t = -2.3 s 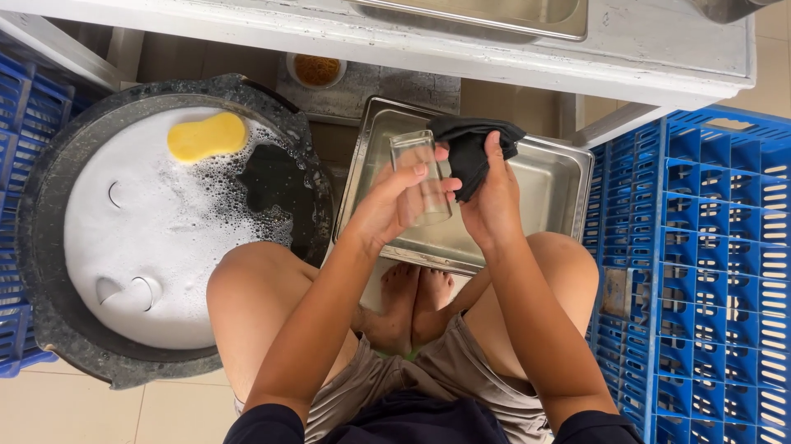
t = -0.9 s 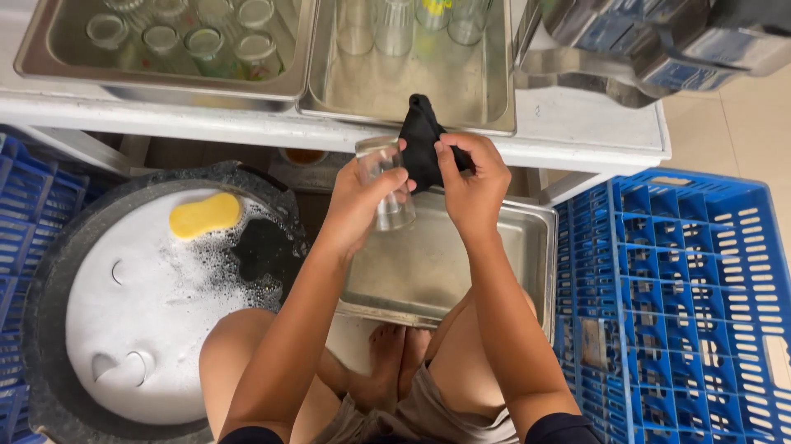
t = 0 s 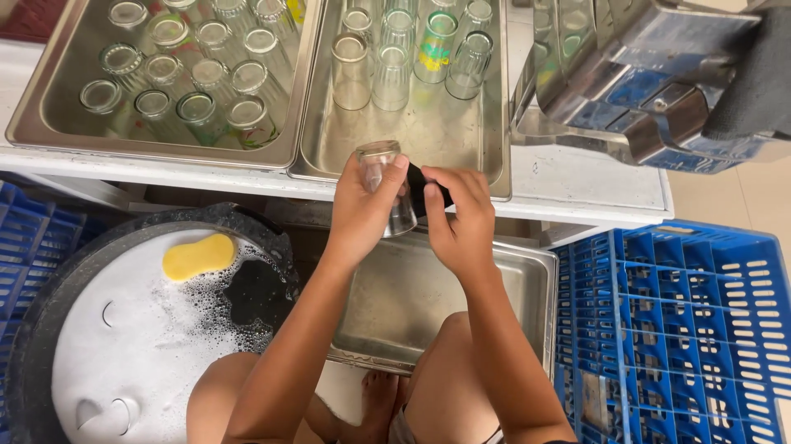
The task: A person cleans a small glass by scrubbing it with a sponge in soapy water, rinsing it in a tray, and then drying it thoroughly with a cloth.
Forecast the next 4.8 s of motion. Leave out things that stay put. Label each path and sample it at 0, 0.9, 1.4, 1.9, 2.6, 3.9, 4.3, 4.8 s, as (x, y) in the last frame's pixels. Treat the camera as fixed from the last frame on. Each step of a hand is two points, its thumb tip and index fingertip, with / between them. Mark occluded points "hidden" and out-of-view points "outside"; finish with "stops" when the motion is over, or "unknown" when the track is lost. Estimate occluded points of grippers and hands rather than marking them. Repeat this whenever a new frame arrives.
small clear drinking glass: (387, 187) (441, 89) (440, 78) (432, 79) (432, 79) hidden hidden hidden
left hand: (406, 156)/(392, 163) (433, 91)/(422, 60) (432, 94)/(421, 71) (450, 103)/(408, 76) (371, 332)/(347, 284) (219, 375)/(216, 354) (206, 327)/(196, 319) (194, 306)/(179, 296)
right hand: (433, 184)/(421, 169) (429, 102)/(457, 70) (434, 96)/(463, 68) (413, 113)/(458, 73) (342, 332)/(357, 279) (227, 375)/(227, 348) (215, 333)/(215, 311) (201, 306)/(181, 251)

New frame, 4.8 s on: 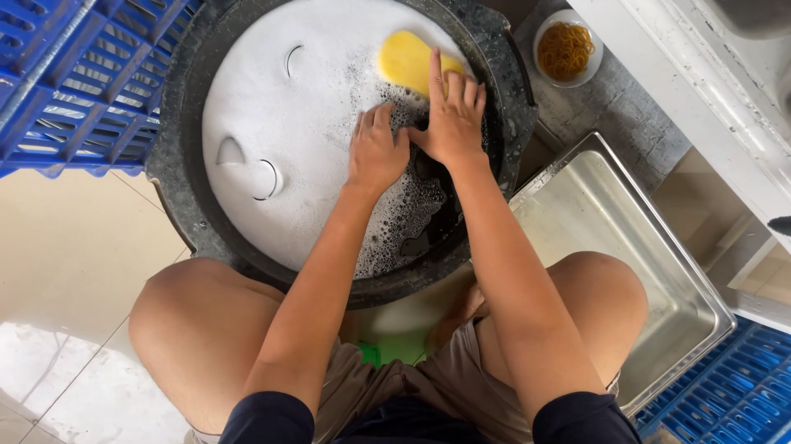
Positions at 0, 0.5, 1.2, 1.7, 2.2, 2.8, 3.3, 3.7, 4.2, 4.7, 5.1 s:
yellow sponge: (418, 65) (429, 130) (439, 172) (420, 193) (416, 191) (416, 194) (389, 227) (415, 197) (425, 189) (431, 184) (426, 198)
small clear drinking glass: hidden hidden hidden hidden hidden hidden hidden (394, 205) (394, 186) (397, 198) (401, 207)
left hand: (404, 130)/(391, 104) (387, 171)/(388, 118) (373, 191)/(375, 190) (381, 205)/(377, 205) (416, 202)/(391, 187) (405, 231)/(384, 222) (404, 172)/(411, 175) (391, 182)/(413, 180) (358, 153)/(412, 171) (393, 159)/(401, 159) (391, 168)/(425, 173)
right hand: (399, 131)/(438, 52) (413, 171)/(443, 126) (419, 207)/(457, 166) (404, 231)/(438, 188) (411, 222)/(424, 171) (410, 225)/(421, 182) (403, 263)/(383, 232) (421, 235)/(416, 197) (443, 227)/(430, 196) (437, 229)/(439, 177) (418, 234)/(428, 204)

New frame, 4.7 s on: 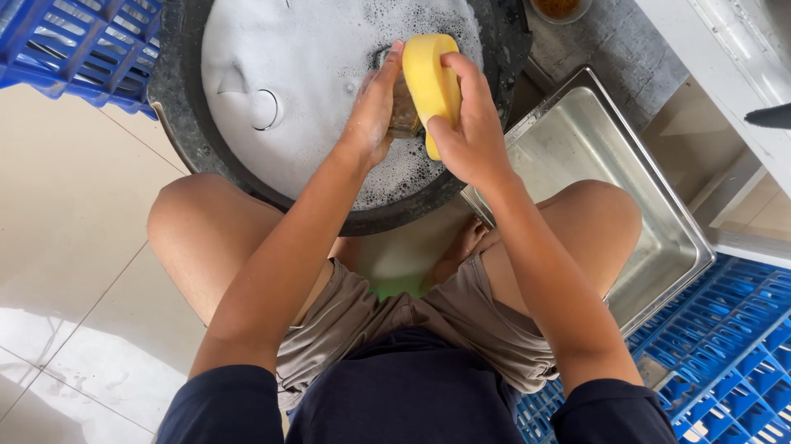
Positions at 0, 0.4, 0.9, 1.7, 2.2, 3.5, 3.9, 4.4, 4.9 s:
yellow sponge: (431, 89) (426, 104) (417, 116) (433, 94) (422, 96) (411, 111) (407, 113) (399, 97) (401, 96)
small clear drinking glass: (399, 99) (403, 104) (405, 83) (403, 98) (395, 90) (386, 100) (383, 91) (372, 76) (379, 77)
left hand: (397, 43)/(403, 66) (395, 55)/(426, 72) (378, 49)/(417, 79) (372, 60)/(428, 75) (365, 53)/(380, 52) (390, 62)/(395, 83) (381, 53)/(404, 76) (373, 40)/(390, 60) (376, 41)/(392, 60)
right hand: (439, 119)/(441, 65) (420, 129)/(430, 93) (428, 138)/(414, 113) (434, 107)/(439, 78) (422, 115)/(423, 86) (425, 133)/(410, 112) (399, 149)/(411, 104) (422, 126)/(413, 93) (414, 110)/(434, 88)

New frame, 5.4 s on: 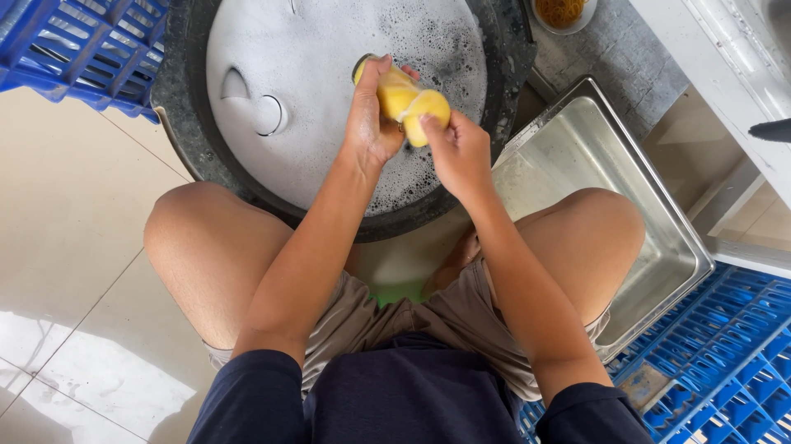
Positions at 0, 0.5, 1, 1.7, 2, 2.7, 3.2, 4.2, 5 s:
yellow sponge: (409, 105) (402, 96) (408, 104) (410, 100) (408, 100) (411, 104) (409, 98) (408, 107) (447, 98)
small clear drinking glass: (389, 88) (377, 81) (392, 89) (393, 87) (393, 91) (398, 90) (393, 86) (395, 87) (406, 91)
left hand: (393, 57)/(402, 68) (371, 45)/(386, 60) (398, 62)/(401, 71) (387, 53)/(392, 66) (388, 57)/(388, 69) (395, 58)/(394, 64) (391, 52)/(391, 63) (385, 40)/(416, 73) (380, 53)/(429, 75)
right hand: (425, 119)/(430, 141) (452, 143)/(417, 99) (433, 103)/(416, 137) (449, 121)/(454, 90) (423, 130)/(429, 101) (442, 109)/(443, 116) (424, 129)/(436, 99) (429, 114)/(415, 137) (447, 124)/(455, 83)

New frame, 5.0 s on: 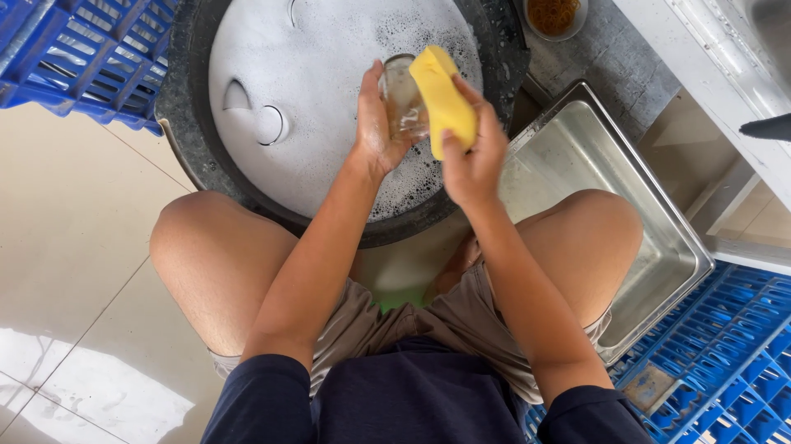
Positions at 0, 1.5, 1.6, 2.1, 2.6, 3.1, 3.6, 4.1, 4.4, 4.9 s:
yellow sponge: (444, 102) (426, 122) (439, 117) (436, 113) (443, 116) (430, 118) (423, 126) (425, 115) (422, 76) (422, 46)
small clear drinking glass: (404, 97) (411, 106) (409, 106) (407, 103) (416, 109) (415, 111) (413, 110) (399, 101) (393, 131) (375, 128)
left hand: (378, 61)/(426, 81) (390, 77)/(429, 100) (386, 73)/(434, 91) (384, 67)/(426, 81) (418, 71)/(450, 93) (430, 150)/(432, 99) (434, 137)/(425, 104) (424, 121)/(408, 95) (386, 90)/(372, 105) (381, 90)/(363, 103)
right hand: (444, 128)/(451, 88) (423, 135)/(413, 115) (439, 121)/(427, 103) (441, 119)/(436, 84) (444, 111)/(446, 74) (450, 113)/(439, 74) (447, 119)/(426, 101) (439, 114)/(424, 95) (438, 93)/(433, 61) (429, 111)/(432, 107)

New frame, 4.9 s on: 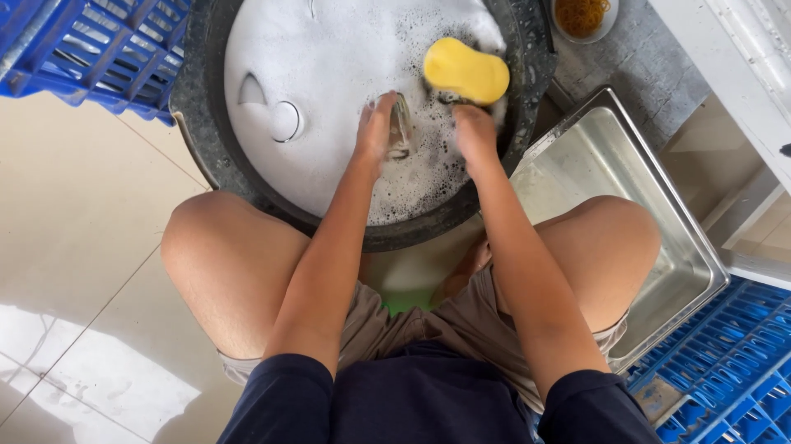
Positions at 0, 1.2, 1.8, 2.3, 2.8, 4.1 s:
small clear drinking glass: (395, 127) (406, 124) (404, 124) (406, 123) (392, 109) (414, 96)
left hand: (406, 88)/(384, 100) (412, 89)/(381, 111) (419, 96)/(389, 100) (416, 87)/(385, 111) (378, 76)/(395, 101) (436, 79)/(402, 85)
right hand: (453, 112)/(454, 106) (441, 108)/(431, 101) (430, 108)/(415, 104) (439, 109)/(428, 103) (460, 126)/(450, 119) (424, 111)/(415, 87)

